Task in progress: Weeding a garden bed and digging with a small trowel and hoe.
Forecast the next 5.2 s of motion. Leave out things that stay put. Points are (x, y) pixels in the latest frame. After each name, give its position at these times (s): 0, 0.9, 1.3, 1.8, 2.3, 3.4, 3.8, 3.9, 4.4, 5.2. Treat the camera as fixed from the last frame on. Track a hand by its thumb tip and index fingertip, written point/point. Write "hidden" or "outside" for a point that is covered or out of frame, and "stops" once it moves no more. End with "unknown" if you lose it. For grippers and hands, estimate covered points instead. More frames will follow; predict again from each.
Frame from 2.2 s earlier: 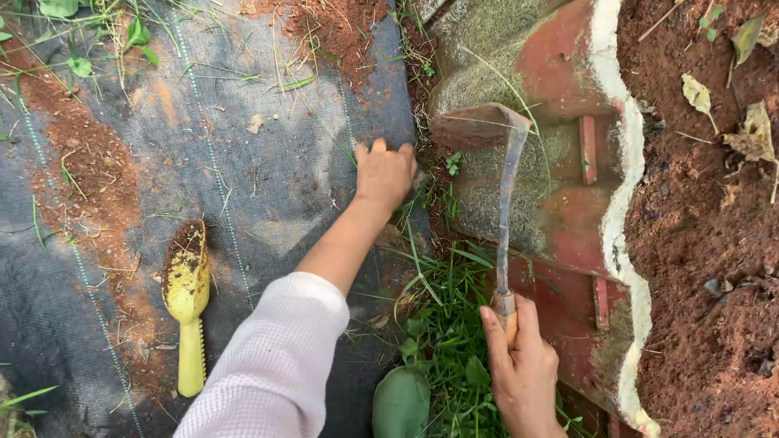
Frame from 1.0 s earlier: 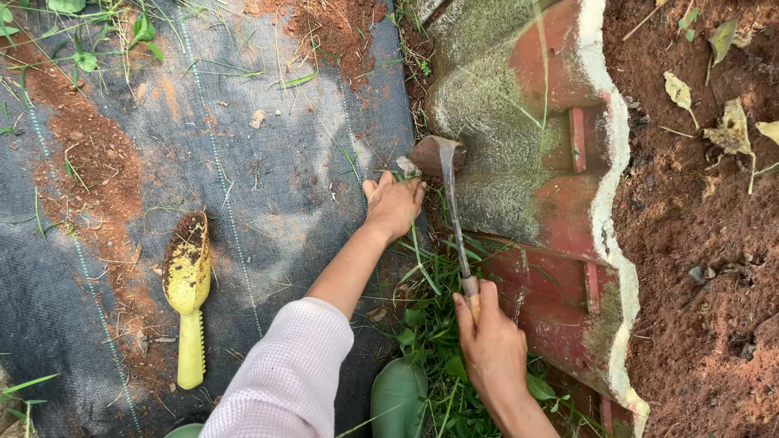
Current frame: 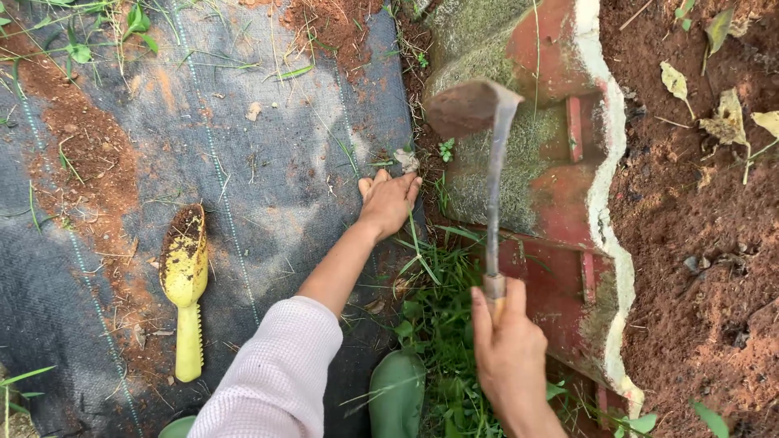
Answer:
hand hoe with wooden handle: (493, 219) (459, 228) (473, 232) (562, 247) (638, 250) (647, 274) (581, 266) (550, 260) (355, 246) (266, 138)
yellow plastic trowel: (185, 290) (185, 290) (185, 290) (185, 290) (185, 290) (185, 290) (185, 290) (185, 290) (187, 328) outside
small green weed: (447, 150) (447, 150) (447, 150) (447, 150) (447, 150) (423, 176) outside hidden hidden hidden
left hand: (419, 184)/(416, 192) (409, 189)/(405, 200) (392, 195)/(387, 202) (171, 49)/(185, 7) (448, 162)/(440, 129) (419, 177)/(426, 172) outside (135, 33)/outside (246, 318)/(251, 276) outside
right hand: (472, 290)/(487, 291) (466, 283)/(481, 282) (474, 289)/(490, 285) (526, 335)/(536, 326) (543, 354)/(553, 346) (546, 383)/(557, 379) (523, 361)/(540, 349) (509, 352)/(522, 343) (372, 257)/(368, 260) (295, 146)/(304, 167)

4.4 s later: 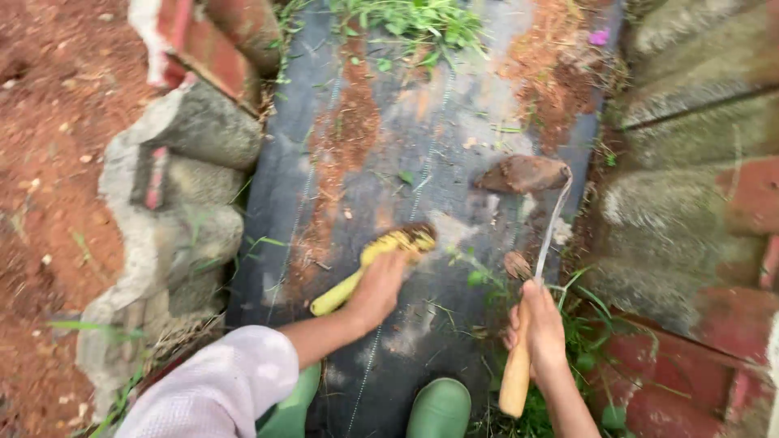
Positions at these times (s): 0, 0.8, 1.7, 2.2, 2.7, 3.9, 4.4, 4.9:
hand hoe with wooden handle: (540, 262) (508, 154) (532, 180) stops
yellow plastic trowel: (369, 265) (420, 337) stops
tuft of grass blades: hidden (52, 424) (129, 396) (183, 432) hidden hidden hidden hidden
left hand: (389, 285)/(415, 255) outside/(172, 426) outside outside outside outside outside outside
right hand: (530, 281)/(518, 285) (506, 179)/(495, 197) (164, 417)/(171, 337) (247, 363)/(235, 365) (339, 93)/(380, 86) (248, 426)/(283, 402) outside outside

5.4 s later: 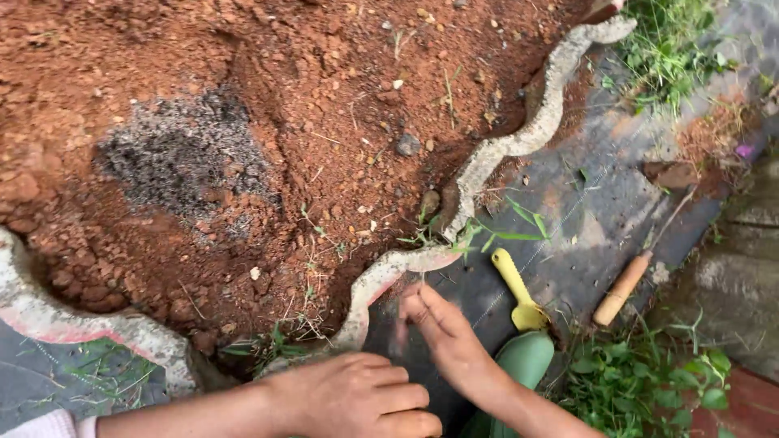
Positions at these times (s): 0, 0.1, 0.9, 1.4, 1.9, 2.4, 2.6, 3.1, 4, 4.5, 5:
hand hoe with wooden handle: (657, 237) (657, 237) (657, 237) (657, 237) (657, 237) (646, 240) (669, 237) (619, 274) outside outside (732, 427)
yellow plastic trowel: (523, 301) (523, 301) (523, 301) (523, 301) (523, 301) (525, 286) (537, 288) (520, 287) (534, 272) stops
bunch of long leafy weeds: hidden hidden (692, 379) (692, 379) (692, 379) (692, 379) (692, 379) (692, 379) (692, 379) (644, 320) (592, 335)
thin grass sprig: (426, 231) (426, 231) (407, 192) (444, 372) (571, 80) stops
left hand: (404, 436)/(425, 424) outside/(420, 410) (405, 368)/(420, 355) (383, 376)/(393, 368) (410, 365)/(419, 357) (502, 265)/(511, 260) (488, 279)/(502, 270) (473, 281)/(504, 269) outside (625, 371)/(658, 329) (599, 369)/(595, 337)
right hand: (404, 312)/(402, 311) (485, 284)/(472, 294) (455, 220)/(455, 211) (480, 364)/(484, 380) (657, 223)/(677, 219) (607, 274)/(631, 274) (641, 258)/(641, 256) (613, 302)/(608, 299) outside outside outside

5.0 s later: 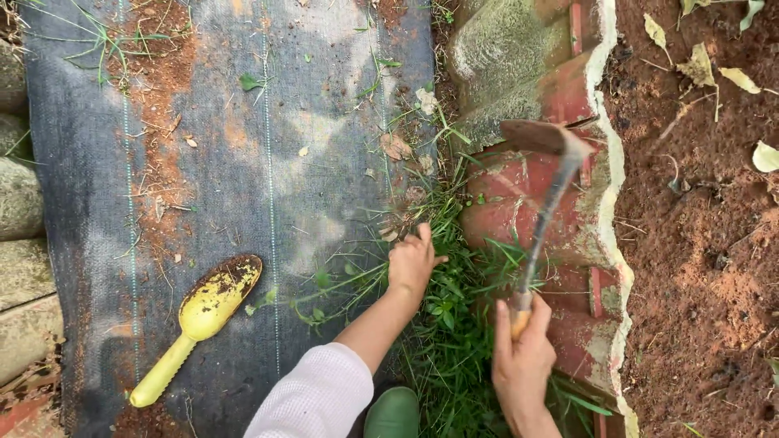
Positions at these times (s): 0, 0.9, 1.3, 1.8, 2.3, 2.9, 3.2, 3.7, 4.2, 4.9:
hand hoe with wooden handle: (538, 237) (474, 283) (463, 282) (490, 268) (507, 248) (478, 267) (478, 270) (497, 270) (554, 249) (525, 239)
bunch of long leafy weeds: (377, 265) (387, 282) (390, 290) (390, 289) (409, 266) (419, 299) (375, 281) (283, 151) (192, 145) (192, 145)
left hand: (446, 258)/(416, 236) (430, 252)/(426, 253) (433, 255)/(421, 262) (431, 264)/(417, 270) (428, 265)/(417, 277) (417, 324)/(410, 328) (371, 313)/(362, 314) (272, 197)/(256, 212) (329, 184)/(351, 159) (429, 196)/(428, 194)
right hand: (501, 306)/(522, 295) (478, 321)/(487, 318) (470, 324)/(483, 321) (485, 311)/(496, 304) (489, 297)/(499, 288) (470, 318)/(479, 314) (467, 324)/(479, 316) (480, 338)/(493, 323) (512, 318)/(530, 306) (496, 302)/(512, 293)

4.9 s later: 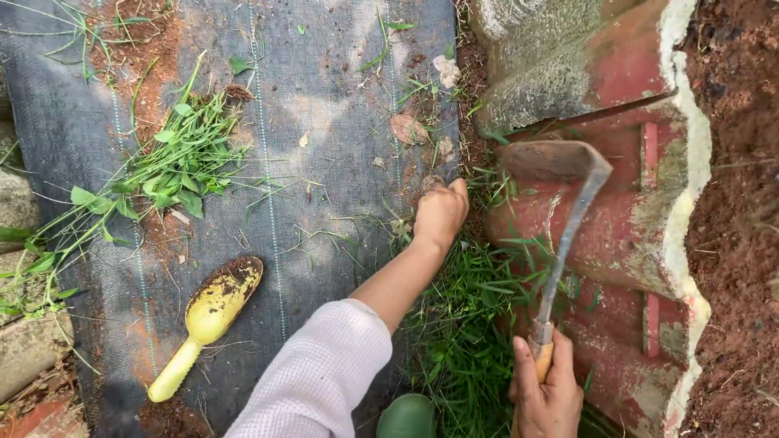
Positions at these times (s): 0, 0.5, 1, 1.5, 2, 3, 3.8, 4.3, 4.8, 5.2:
hand hoe with wooden handle: (555, 274) (499, 255) (494, 254) (515, 290) (451, 319) (285, 176) (211, 366) outside (468, 391) (511, 374)
yellow plastic trowel: (204, 325) (204, 325) (204, 325) (204, 325) (204, 325) (204, 325) (204, 325) (204, 325) (204, 325) (160, 302)
small grass clump: (484, 186) (471, 200) (100, 161) hidden hidden hidden hidden hidden hidden hidden
left hand: (445, 195)/(445, 193) (434, 220)/(439, 215) (143, 181)/(139, 129) (359, 281)/(363, 230) (59, 122)/(43, 59) outside outside outside outside (156, 424)/(111, 386)
right hand: (517, 340)/(538, 327) (484, 310)/(500, 300) (477, 313)/(489, 313) (488, 354)/(493, 354) (439, 380)/(442, 379) (274, 252)/(297, 248) (229, 411)/(255, 406) outside (450, 437)/(483, 418) (489, 413)/(511, 402)

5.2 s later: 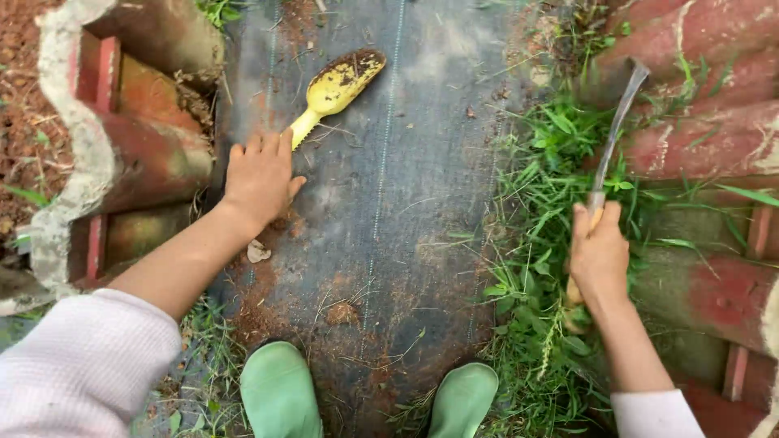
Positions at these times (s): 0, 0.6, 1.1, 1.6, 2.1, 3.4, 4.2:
hand hoe with wooden handle: (602, 170) (649, 258) (568, 145) (569, 150) (565, 170) (665, 193) (643, 191)
yellow plastic trowel: (315, 109) (313, 167) (309, 254) stops
left hand: (301, 185)/(289, 132) (299, 205)/(287, 188) (302, 304)/(313, 275) (306, 305)/(344, 274) (306, 275)/(325, 245) (541, 162)/(543, 151) (545, 230)/(536, 225)
right hand: (579, 204)/(595, 210) (620, 322)/(633, 311) (554, 192)/(569, 188) (548, 193)/(562, 195) (542, 211)/(557, 211) (626, 247)/(635, 241) (615, 237)/(613, 236)

